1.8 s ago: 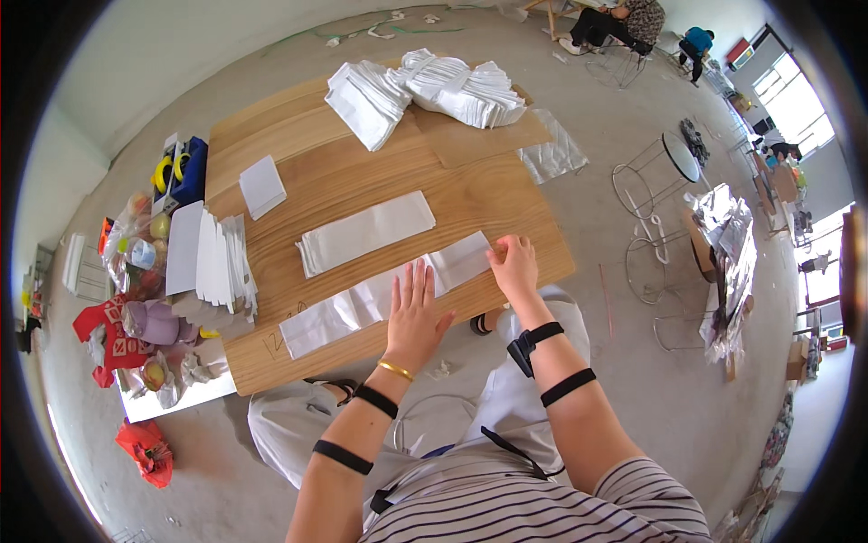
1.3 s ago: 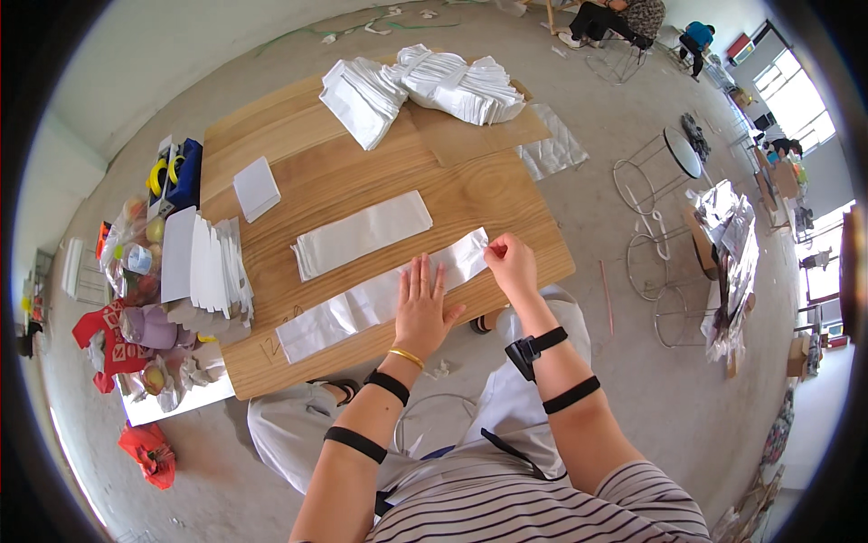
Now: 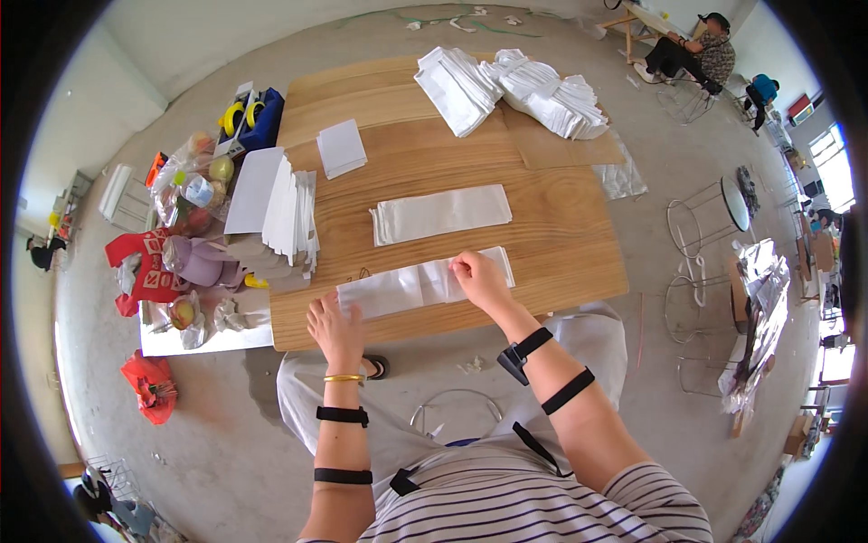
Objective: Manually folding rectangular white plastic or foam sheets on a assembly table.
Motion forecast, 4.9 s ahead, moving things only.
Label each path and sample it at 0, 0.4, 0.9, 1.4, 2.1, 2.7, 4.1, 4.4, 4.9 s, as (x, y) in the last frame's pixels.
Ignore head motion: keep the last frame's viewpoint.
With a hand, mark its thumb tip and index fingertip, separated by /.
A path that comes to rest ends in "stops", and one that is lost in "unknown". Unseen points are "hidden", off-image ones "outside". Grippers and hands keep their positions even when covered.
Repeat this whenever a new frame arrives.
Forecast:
white rectangular plastic sheet: (420, 284) (420, 284) (459, 269) (489, 268) (491, 268) (484, 269) (501, 268) stops
left hand: (354, 308)/(332, 294) (356, 305)/(344, 310) (435, 279)/(426, 280) (462, 318)/(444, 276) (433, 307)/(430, 271) (429, 314)/(423, 279) (515, 301)/(489, 262) (512, 307)/(490, 265) (473, 312)/(448, 265)
right hand: (453, 263)/(456, 265) (452, 272)/(453, 271) (474, 266)/(483, 260) (520, 263)/(524, 259) (467, 274)/(475, 248) (434, 301)/(441, 265) (536, 279)/(545, 257) (521, 281)/(529, 261) (466, 296)/(478, 257)

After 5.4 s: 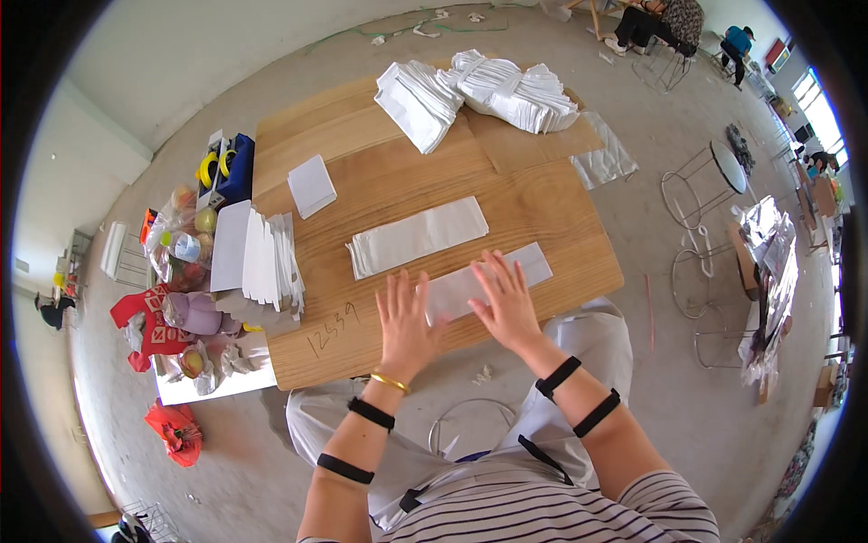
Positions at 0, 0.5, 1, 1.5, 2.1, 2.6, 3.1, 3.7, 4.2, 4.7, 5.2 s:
white rectangular plastic sheet: (479, 282) (479, 282) (508, 285) (498, 286) stops
white rectangular plastic sheet: (420, 235) (416, 232) (435, 223) (401, 217) (420, 294) (400, 291) (383, 318) (381, 322) (347, 327) (390, 318) (366, 322)
left hand: (442, 311)/(420, 273) (399, 239)/(397, 238) (383, 225)/(379, 224) (354, 216)/(351, 215) (366, 285)/(362, 275) (358, 298)/(349, 286) (399, 324)/(395, 311) (443, 332)/(435, 310) (395, 308)/(395, 302) (387, 314)/(381, 312) (384, 316)/(385, 311)
right hand: (472, 301)/(479, 263) (503, 294)/(504, 277) (485, 298)/(490, 283) (463, 308)/(466, 291) (482, 304)/(478, 284) unknown

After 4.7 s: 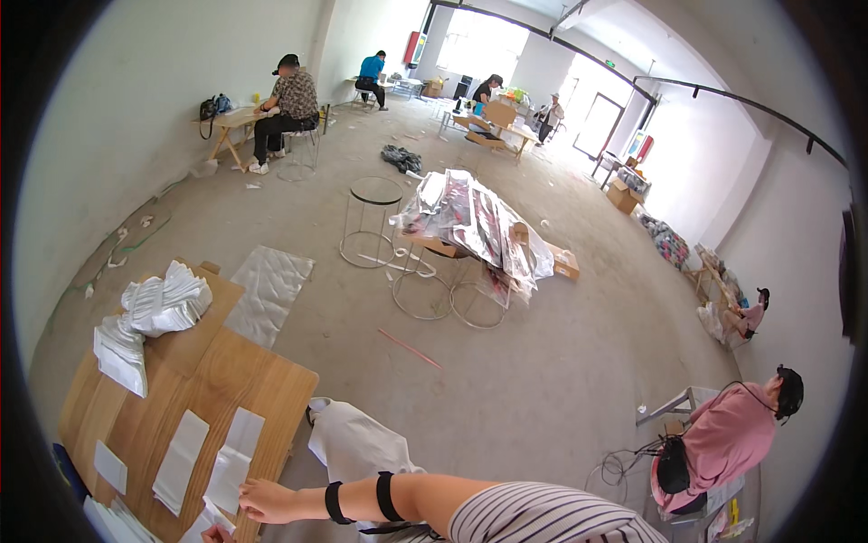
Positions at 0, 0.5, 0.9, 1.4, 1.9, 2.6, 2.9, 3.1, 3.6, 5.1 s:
white rectangular plastic sheet: (208, 525) (206, 538) (212, 528) (211, 536) (212, 522) (228, 502) (226, 507) stops
left hand: (220, 526)/(218, 527) (225, 529)/(223, 525) (235, 512)/(236, 518) (227, 538)/(226, 539) (200, 542)/outside (223, 539)/(207, 531) (247, 535)/(217, 525) (253, 534)/(218, 524) (269, 513)/(224, 498) (224, 530)/(200, 524)
right hand: (249, 514)/(253, 511) (241, 523)/(242, 520) (236, 509)/(238, 505) (229, 512)/(232, 511) (226, 491)/(230, 488) (238, 466)/(254, 477) (236, 481)/(252, 473) (250, 480)/(254, 469) (251, 480)/(240, 469) (245, 478)/(248, 471)

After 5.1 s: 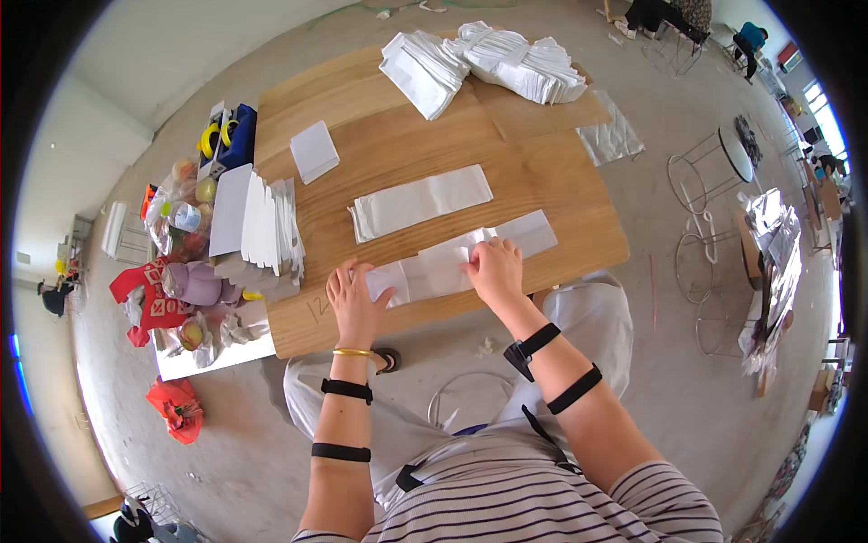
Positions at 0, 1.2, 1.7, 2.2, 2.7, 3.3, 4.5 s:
white rectangular plastic sheet: (418, 277) (420, 276) (416, 274) (437, 268) (439, 267) (412, 277) (413, 279)
left hand: (387, 288)/(368, 265) (371, 290)/(352, 275) (434, 294)/(421, 265) (510, 280)/(487, 235) (511, 284)/(499, 239) (444, 335)/(435, 307) (507, 289)/(495, 243)
right hand: (464, 265)/(476, 262) (479, 248)/(491, 244) (492, 239)/(504, 238) (542, 237)/(552, 231) (541, 227)/(552, 221) (438, 272)/(443, 261) (523, 246)/(526, 250)

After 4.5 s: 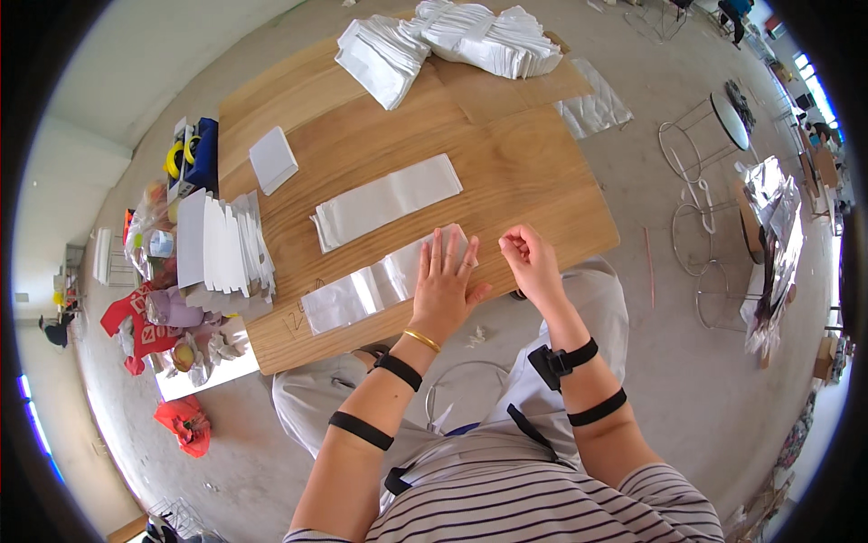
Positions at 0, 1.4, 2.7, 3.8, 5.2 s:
white rectangular plastic sheet: (387, 282) (376, 275) (461, 250) (455, 253) (447, 250)
left hand: (488, 285)/(471, 237) (362, 284)/(340, 261) (386, 283)/(383, 241) (373, 271)/(377, 245) (356, 259)/(349, 266)
right hand: (500, 240)/(505, 242) (395, 262)/(399, 247) (510, 218)/(513, 210) (536, 221)/(559, 202) (405, 305)/(398, 253)

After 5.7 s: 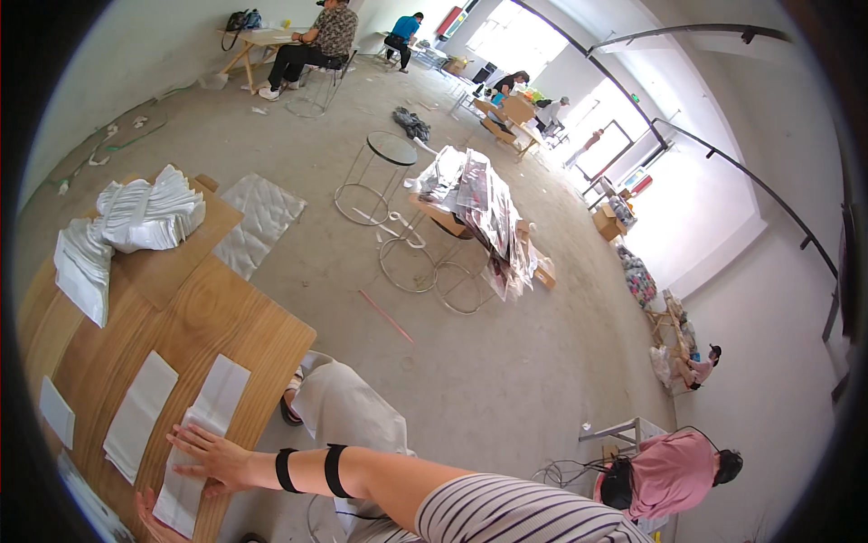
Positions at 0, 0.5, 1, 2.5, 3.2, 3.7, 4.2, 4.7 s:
white rectangular plastic sheet: (201, 441) (175, 474) (177, 453) (180, 449) (183, 450) (182, 452) (177, 445) (181, 444)
right hand: (211, 500)/(173, 467) outside/(152, 512) (203, 447)/(183, 416) (176, 448)/(185, 443) (184, 444)/(184, 430) (182, 449)/(157, 410) (203, 437)/(187, 407) (200, 441)/(185, 411)

